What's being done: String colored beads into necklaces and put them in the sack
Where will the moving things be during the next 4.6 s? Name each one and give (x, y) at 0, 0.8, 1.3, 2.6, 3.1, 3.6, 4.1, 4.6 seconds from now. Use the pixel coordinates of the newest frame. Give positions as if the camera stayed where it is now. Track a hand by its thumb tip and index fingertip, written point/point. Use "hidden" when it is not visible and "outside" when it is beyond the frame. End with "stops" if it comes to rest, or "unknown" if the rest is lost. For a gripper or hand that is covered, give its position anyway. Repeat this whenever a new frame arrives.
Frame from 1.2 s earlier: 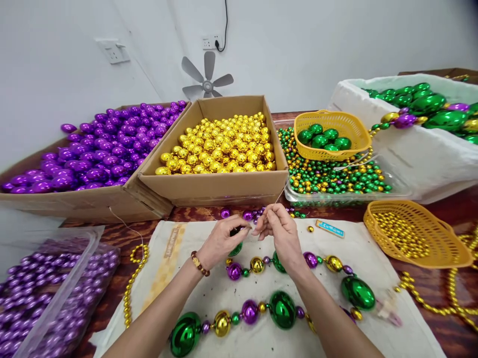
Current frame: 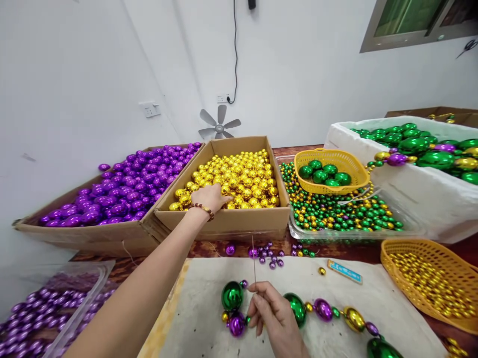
green, purple and gold bead necklace: (294, 309) outside outside outside outside (300, 300) (299, 298) outside
large gold bead: hidden (221, 246) (218, 243) (237, 263) (256, 276) (262, 293) (265, 285) (253, 288)
small green bead: hidden hidden hidden hidden hidden hidden (291, 247) (226, 244)
long threading needle: (254, 261) (245, 273) (248, 292) (233, 254) (245, 244) (249, 266) (258, 265) (240, 266)
left hand: (234, 198)/(219, 197) (216, 243)/(219, 236) (212, 241)/(217, 240) (228, 262)/(232, 251) (248, 261)/(253, 253) (305, 251)/(308, 253) (294, 250)/(294, 248) (224, 243)/(230, 238)
right hand: (256, 293)/(247, 293) (260, 299)/(252, 302) (257, 308)/(252, 315) (253, 293)/(244, 291) (263, 292)/(257, 295) (269, 304)/(262, 309) (272, 297)/(266, 306) (264, 303)/(259, 312)

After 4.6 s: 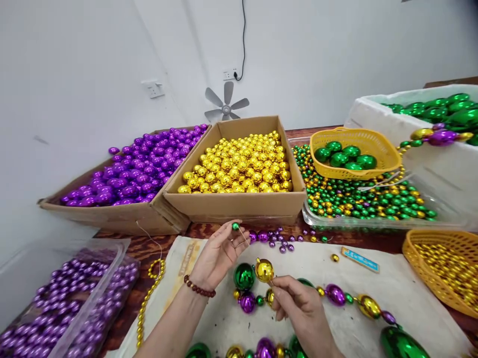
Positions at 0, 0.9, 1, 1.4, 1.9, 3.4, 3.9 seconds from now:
green, purple and gold bead necklace: (266, 348) (265, 351) (265, 349) (266, 350) outside outside outside
large gold bead: (264, 271) (265, 263) (268, 261) (268, 259) (258, 241) (192, 255) hidden
small green bead: (235, 227) (256, 247) (259, 246) (259, 244) (248, 228) (183, 252) hidden
small purple bead: (255, 271) (255, 271) (255, 271) (255, 271) (255, 271) hidden (197, 284)
long threading needle: (250, 249) (248, 233) (251, 231) (251, 230) (238, 215) (179, 232) (213, 223)
left hand: (233, 226)/(240, 221) (251, 238)/(255, 228) (251, 241)/(260, 228) (247, 241)/(258, 231) (246, 240)/(252, 231) (187, 238)/(195, 237) (207, 256)/(213, 258)
right hand: (275, 286)/(269, 293) (275, 277)/(269, 283) (277, 276)/(272, 282) (278, 275)/(272, 281) (267, 255)/(265, 260) (200, 252)/(200, 249) (209, 231)/(211, 233)

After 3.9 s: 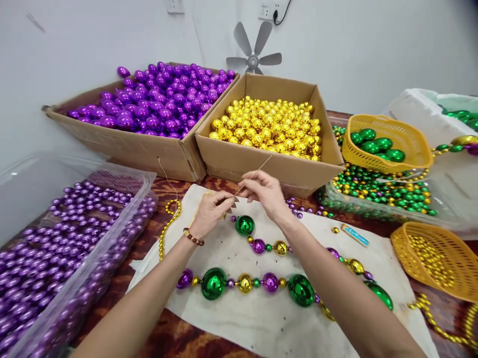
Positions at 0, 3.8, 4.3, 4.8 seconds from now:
small purple bead: (233, 218) (222, 237) stops
long threading needle: (261, 167) (363, 248) stops
pink thread snips: hidden outside (345, 238) (217, 217)
right hand: (247, 176)/(245, 180) outside (354, 250)/(341, 246) (223, 220)/(217, 219)

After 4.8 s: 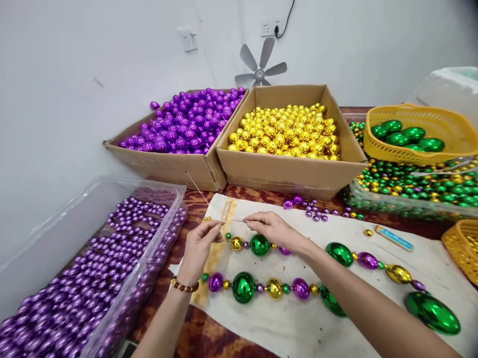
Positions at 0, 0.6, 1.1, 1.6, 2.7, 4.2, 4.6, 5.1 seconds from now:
large gold bead: (237, 244) (237, 244) (237, 244) (237, 244) (237, 244) (241, 234) (238, 230) (240, 229)
small green bead: (229, 236) (229, 236) (229, 236) (229, 236) (229, 236) (238, 225) (231, 223) (233, 223)
small purple bead: (246, 245) (246, 245) (246, 245) (246, 245) (246, 245) (246, 242) (245, 235) (245, 236)
pink thread snips: (243, 221) (232, 217) (456, 252) (460, 275) (435, 271) stops
right hand: (248, 224)/(241, 223) (235, 220)/(231, 219) (449, 254)/(437, 250) (434, 259)/(427, 256) (253, 225)/(253, 224) (219, 183)/(217, 185) (231, 212)/(231, 214) (235, 227)/(236, 231)

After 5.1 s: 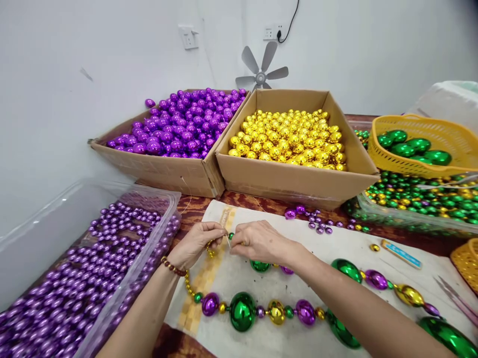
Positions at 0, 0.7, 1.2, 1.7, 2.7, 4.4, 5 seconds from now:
small green bead: (232, 236) (240, 233) (232, 235) (238, 243) (237, 233) hidden hidden
right hand: (235, 243)/(236, 247) (233, 226)/(231, 230) (235, 233)/(234, 240) (229, 236)/(228, 241) (260, 227)/(258, 233) unknown

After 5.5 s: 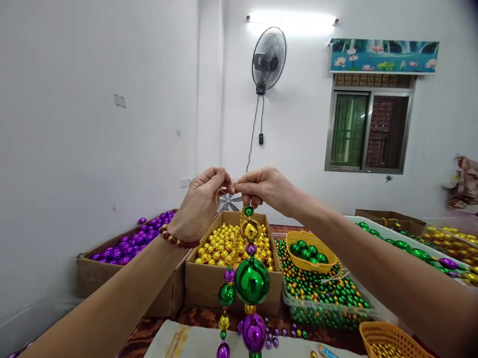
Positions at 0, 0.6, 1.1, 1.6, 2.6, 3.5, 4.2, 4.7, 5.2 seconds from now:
green, purple and gold bead necklace: (250, 288) (251, 295) (251, 270) (246, 255) (286, 300) outside outside outside outside
large gold bead: (250, 230) (249, 239) (254, 200) (258, 164) (289, 230) (254, 355) outside outside hidden
small green bead: (249, 211) (244, 214) (274, 174) (272, 146) (296, 214) (263, 336) outside outside hidden
small purple bead: (251, 249) (252, 262) (250, 220) (248, 184) (288, 245) outside outside outside hidden
left hand: (229, 171)/(232, 182) (249, 207)/(264, 221) (279, 184)/(283, 186) (259, 132)/(279, 150) (304, 205)/(299, 201) (264, 323)/(262, 331) (276, 352)/outside outside outside
right hand: (236, 187)/(234, 195) (222, 180)/(228, 195) (255, 155)/(265, 163) (258, 115)/(269, 126) (282, 184)/(286, 193) (273, 292)/(270, 301) outside/(270, 355) outside outside

